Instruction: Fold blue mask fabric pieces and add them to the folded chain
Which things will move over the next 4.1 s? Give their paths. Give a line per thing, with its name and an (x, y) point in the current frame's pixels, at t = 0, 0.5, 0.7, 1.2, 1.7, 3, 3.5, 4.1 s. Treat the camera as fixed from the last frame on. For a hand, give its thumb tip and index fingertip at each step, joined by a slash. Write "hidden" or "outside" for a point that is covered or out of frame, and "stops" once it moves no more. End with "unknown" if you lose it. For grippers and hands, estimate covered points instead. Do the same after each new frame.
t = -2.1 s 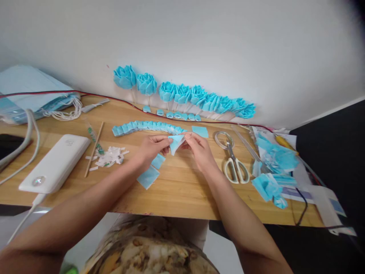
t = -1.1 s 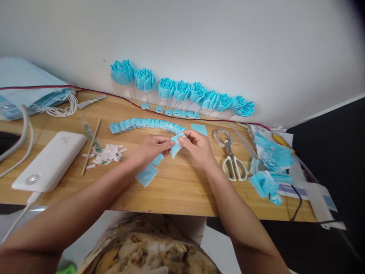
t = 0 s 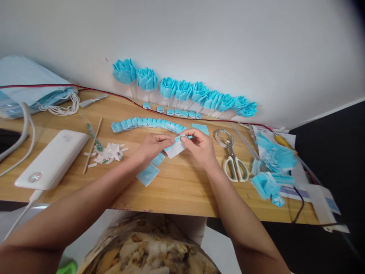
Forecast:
blue mask fabric piece: (175, 147) (171, 146) (171, 146) (172, 144) (181, 133) (179, 134) (180, 135) (176, 142)
left hand: (178, 140)/(176, 146) (173, 137)/(173, 141) (174, 136)/(174, 140) (175, 136)/(173, 139) (175, 133)/(172, 138) (174, 140)/(175, 144) (174, 141)/(175, 145) (176, 138)/(172, 144)
right hand: (181, 138)/(180, 137) (180, 141)/(178, 142) (180, 142)/(176, 142) (182, 134)/(177, 135) (187, 131)/(189, 136) (180, 137)/(179, 138) (178, 139)/(178, 139) (175, 142)/(178, 145)

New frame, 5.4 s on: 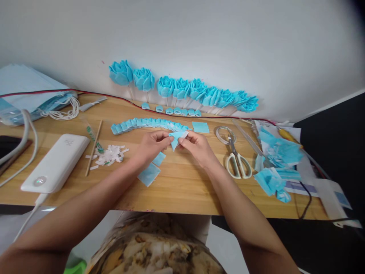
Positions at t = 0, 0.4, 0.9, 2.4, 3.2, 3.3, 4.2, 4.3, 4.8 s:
blue mask fabric piece: (177, 139) (175, 140) (175, 140) (171, 134) (172, 132) (172, 132) (174, 133) (173, 134) (175, 140)
left hand: (175, 138)/(168, 145) (174, 137)/(167, 143) (176, 139)/(167, 145) (173, 132)/(169, 138) (173, 133)/(168, 141) (173, 133)/(168, 141) (177, 138)/(170, 142) (177, 138)/(170, 142) (178, 143)/(170, 148)
right hand: (178, 139)/(181, 144) (177, 137)/(178, 144) (176, 141)/(180, 145) (171, 148)/(172, 132) (174, 139)/(173, 141) (175, 139)/(175, 141) (174, 139)/(176, 135) (175, 139)/(176, 137) (177, 138)/(179, 138)

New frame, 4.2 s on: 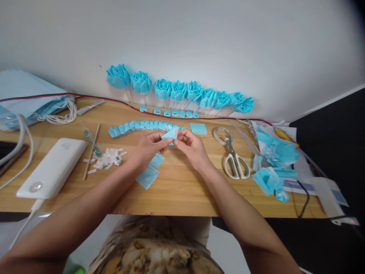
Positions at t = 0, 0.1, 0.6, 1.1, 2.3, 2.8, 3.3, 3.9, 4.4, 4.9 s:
right hand: (172, 141)/(175, 137) (174, 141)/(175, 139) (175, 140)/(177, 140) (180, 139)/(172, 140) (175, 141)/(178, 146) (178, 141)/(182, 145) (178, 141)/(181, 145) (175, 142)/(179, 146) (227, 119)/(220, 114) (229, 142)/(226, 137)

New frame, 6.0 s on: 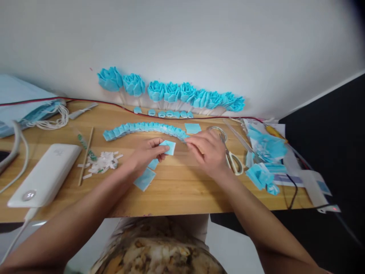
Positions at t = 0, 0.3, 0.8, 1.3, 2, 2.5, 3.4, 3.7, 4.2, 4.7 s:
blue mask fabric piece: (168, 148) (167, 147) (168, 146) (169, 147) (172, 143) (175, 143) (185, 148) (183, 148) (178, 155) (178, 165)
left hand: (171, 148)/(165, 152) (170, 146)/(164, 151) (170, 146)/(165, 151) (171, 148)/(165, 152) (175, 148)/(168, 152) (170, 141)/(168, 146) (165, 138)/(166, 146) (166, 138)/(165, 146) (176, 156)/(170, 161) (169, 141)/(167, 155)
right hand: (190, 144)/(183, 144) (177, 146)/(169, 147) (175, 148)/(167, 150) (180, 144)/(175, 135) (175, 146)/(173, 132) (179, 145)/(175, 132) (193, 146)/(190, 145) (190, 151)/(189, 154) (185, 157)/(185, 162) (180, 158)/(176, 159)

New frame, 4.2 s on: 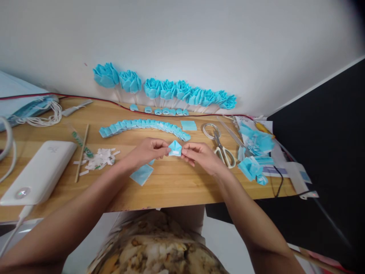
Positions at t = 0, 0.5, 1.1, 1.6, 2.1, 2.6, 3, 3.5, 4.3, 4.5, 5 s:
blue mask fabric piece: (175, 149) (175, 160) stops
white-handled scissors: (221, 148) (221, 148) (221, 148) (228, 150) (257, 151) (243, 172) (222, 164) (210, 161) (171, 164) (175, 163) (172, 158)
thin white tape roll: (211, 131) (211, 131) (211, 131) (211, 131) (220, 121) (203, 135) (169, 133) (158, 127) (160, 128) (160, 128) (169, 136)
left hand: (173, 150)/(168, 156) (167, 136)/(164, 150) (166, 139)/(163, 148) (203, 140)/(201, 144) (214, 126)/(213, 129) (194, 139)/(189, 150) (157, 133)/(161, 149) (145, 128)/(153, 144) (150, 134)/(159, 148) (150, 135)/(160, 147) (160, 148)/(163, 153)
right hand: (182, 151)/(182, 156) (177, 153)/(173, 154) (221, 138)/(221, 132) (222, 149)/(224, 142) (239, 152)/(239, 145) (220, 150)/(217, 139) (225, 165)/(221, 158) (214, 164)/(205, 150) (187, 172)/(166, 172) (186, 170)/(167, 169) (183, 165)/(163, 165)

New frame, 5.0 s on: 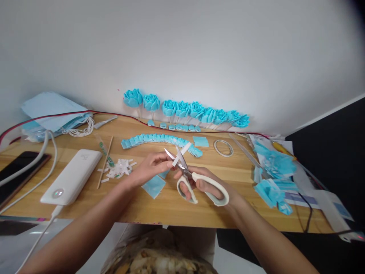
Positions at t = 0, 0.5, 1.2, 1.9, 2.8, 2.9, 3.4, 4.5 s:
white-handled scissors: (191, 177) (193, 176) (229, 196) (234, 193) (202, 202) (202, 203) (197, 189) (218, 188)
thin white tape roll: (182, 153) (183, 153) (192, 149) (219, 160) stops
small white tape piece: hidden hidden (212, 174) (229, 173) (203, 181) (203, 182) hidden (242, 169)
left hand: (175, 163)/(176, 168) (176, 165)/(175, 170) (189, 156)/(183, 163) (200, 151)/(201, 148) (210, 191)/(202, 196) (210, 191)/(202, 197) (201, 177)/(194, 183) (179, 157)/(180, 157)
right hand: (197, 183)/(176, 180) (199, 182)/(179, 179) (231, 207)/(220, 181) (246, 196)/(230, 192) (211, 181)/(201, 176) (209, 181)/(201, 179) (247, 177)/(241, 177) (236, 184)/(242, 166)

